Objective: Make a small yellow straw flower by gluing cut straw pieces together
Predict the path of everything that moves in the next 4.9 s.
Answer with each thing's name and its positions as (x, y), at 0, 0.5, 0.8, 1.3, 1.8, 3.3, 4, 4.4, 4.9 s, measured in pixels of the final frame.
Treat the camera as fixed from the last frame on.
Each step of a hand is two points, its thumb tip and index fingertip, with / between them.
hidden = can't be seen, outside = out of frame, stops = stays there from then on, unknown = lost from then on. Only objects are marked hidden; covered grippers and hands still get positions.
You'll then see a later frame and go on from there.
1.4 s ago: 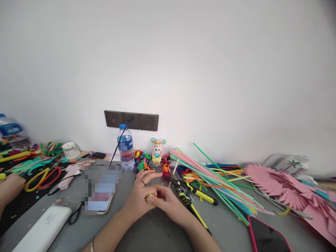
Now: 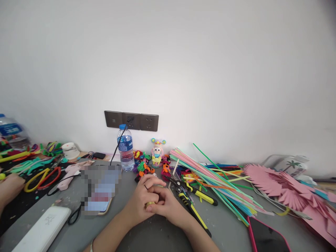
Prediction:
yellow pipe cleaner roll: (150, 204) (151, 204) (155, 191) (153, 185) (152, 181) (155, 183) (154, 180) (150, 179) (154, 190)
light green pipe cleaner: hidden hidden hidden hidden hidden (211, 164) (201, 167) (198, 167) (199, 163)
left hand: (163, 199)/(155, 211) (163, 199)/(156, 211) (158, 190)/(160, 192) (154, 184)/(159, 181) (155, 184)/(156, 174) (157, 185)/(156, 179) (157, 183)/(158, 175) (155, 181)/(151, 181) (159, 185)/(153, 190)
right hand: (145, 210)/(144, 200) (145, 210)/(144, 200) (151, 193)/(148, 192) (167, 175)/(159, 185) (200, 164)/(200, 164) (228, 162)/(229, 159) (202, 168)/(204, 168) (205, 165)/(203, 163) (202, 165)/(199, 162)

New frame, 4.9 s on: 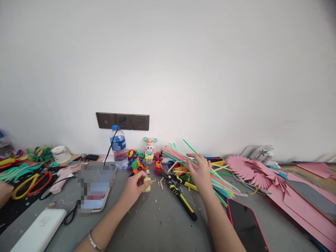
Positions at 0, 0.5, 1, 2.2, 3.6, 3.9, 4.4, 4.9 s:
yellow pipe cleaner roll: (148, 184) (150, 189) (148, 187) (148, 188) (149, 190) (150, 192) (151, 194) (150, 196)
light green pipe cleaner: (186, 157) (200, 156) (206, 164) (202, 159) (201, 157) (192, 156) (176, 157) (179, 157)
left hand: (152, 180)/(146, 184) (155, 188)/(154, 178) (153, 184)/(153, 179) (154, 185)/(154, 182) (158, 193)/(153, 194) (159, 199)/(154, 195) (160, 198)/(155, 190) (154, 182)/(153, 188)
right hand: (189, 159)/(187, 157) (209, 153)/(207, 163) (223, 159)/(223, 170) (199, 157)/(204, 155) (192, 155)/(192, 153) (181, 159)/(181, 155) (165, 168)/(163, 167) (165, 168)/(163, 169)

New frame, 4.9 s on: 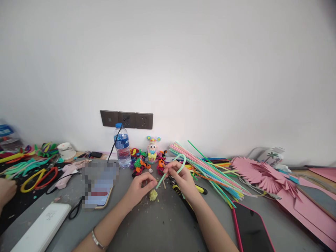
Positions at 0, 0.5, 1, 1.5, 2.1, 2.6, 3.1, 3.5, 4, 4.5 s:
light green pipe cleaner: (183, 157) (184, 157) (183, 159) (184, 158) (179, 159) (180, 159) (178, 160) (177, 160) (177, 160) (173, 166)
left hand: (157, 181)/(156, 187) (161, 190)/(158, 194) (151, 173)/(149, 179) (149, 173)/(150, 175) (161, 193)/(157, 198) (152, 175)/(149, 182) (147, 170)/(151, 175) (161, 193)/(159, 198) (152, 177)/(151, 184) (148, 172)/(150, 178)
right hand: (169, 167)/(166, 168) (169, 169)/(165, 170) (169, 167)/(166, 165) (171, 165)/(167, 164) (167, 170)/(162, 171) (168, 169)/(163, 170) (166, 169)/(161, 169) (167, 171)/(161, 173) (165, 170)/(160, 172) (160, 174)/(154, 175)

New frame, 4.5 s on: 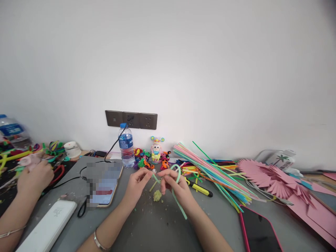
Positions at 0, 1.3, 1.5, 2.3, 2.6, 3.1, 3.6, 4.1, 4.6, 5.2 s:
light green pipe cleaner: (177, 167) (182, 174) (178, 179) (170, 205) (180, 203) (202, 186) (192, 218) (178, 213) (190, 214) (186, 214)
left hand: (153, 172)/(154, 178) (151, 170)/(148, 177) (148, 168)/(145, 175) (150, 171)/(145, 178) (158, 176)/(153, 186) (164, 187)/(163, 189) (163, 186)/(159, 193) (156, 177)/(154, 186) (161, 179)/(156, 189) (160, 180)/(155, 191)
right hand: (165, 175)/(158, 176) (171, 170)/(164, 167) (165, 175)/(158, 174) (170, 168)/(171, 185) (158, 181)/(159, 187) (164, 186)/(170, 196) (165, 200)/(166, 199) (155, 183)/(159, 187) (160, 186)/(166, 188) (159, 186)/(162, 191)

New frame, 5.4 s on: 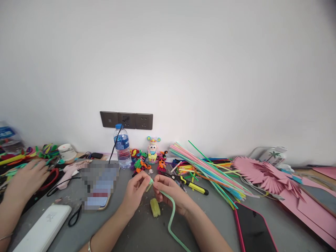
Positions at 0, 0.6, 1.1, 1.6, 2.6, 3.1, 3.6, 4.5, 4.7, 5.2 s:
light green pipe cleaner: (173, 212) (168, 218) (167, 218) (189, 212) (173, 206) (185, 207) (178, 197) (166, 171) (165, 172) (150, 183)
left hand: (151, 176)/(148, 186) (149, 178)/(149, 187) (151, 178)/(151, 188) (162, 193)/(160, 198) (152, 179)/(151, 188) (167, 221)/(166, 220) (169, 225)/(166, 221) (155, 183)/(152, 191) (150, 175)/(148, 182) (143, 169)/(141, 176)
right hand: (153, 182)/(156, 187) (153, 187)/(156, 190) (154, 185)/(156, 190) (160, 200)/(165, 200) (155, 183)/(157, 190) (161, 198)/(163, 199) (162, 173)/(162, 180) (166, 169)/(167, 174) (164, 173)/(169, 178) (152, 189)/(157, 193)

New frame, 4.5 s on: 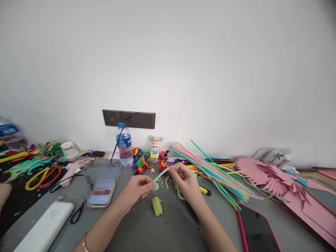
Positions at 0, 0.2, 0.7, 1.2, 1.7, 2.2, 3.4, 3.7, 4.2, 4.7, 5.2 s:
light green pipe cleaner: (168, 170) (167, 172) (153, 182) (148, 206) (172, 201) (152, 210) (151, 176) (151, 176) (157, 183) (159, 183) (161, 181)
left hand: (158, 182)/(154, 190) (152, 174)/(150, 181) (145, 168)/(143, 175) (153, 176)/(150, 184) (157, 178)/(151, 187) (157, 178)/(152, 188) (154, 176)/(157, 175) (157, 179)/(160, 179) (162, 189)/(155, 184) (159, 184)/(147, 184) (151, 173)/(145, 170)
right hand: (169, 168)/(170, 173) (166, 172)/(171, 177) (154, 188)/(159, 192) (145, 199)/(146, 206) (159, 175)/(162, 185) (156, 183)/(159, 188) (158, 179)/(159, 186) (157, 182)/(159, 189) (160, 176)/(161, 184) (162, 176)/(163, 179) (158, 180)/(159, 182)

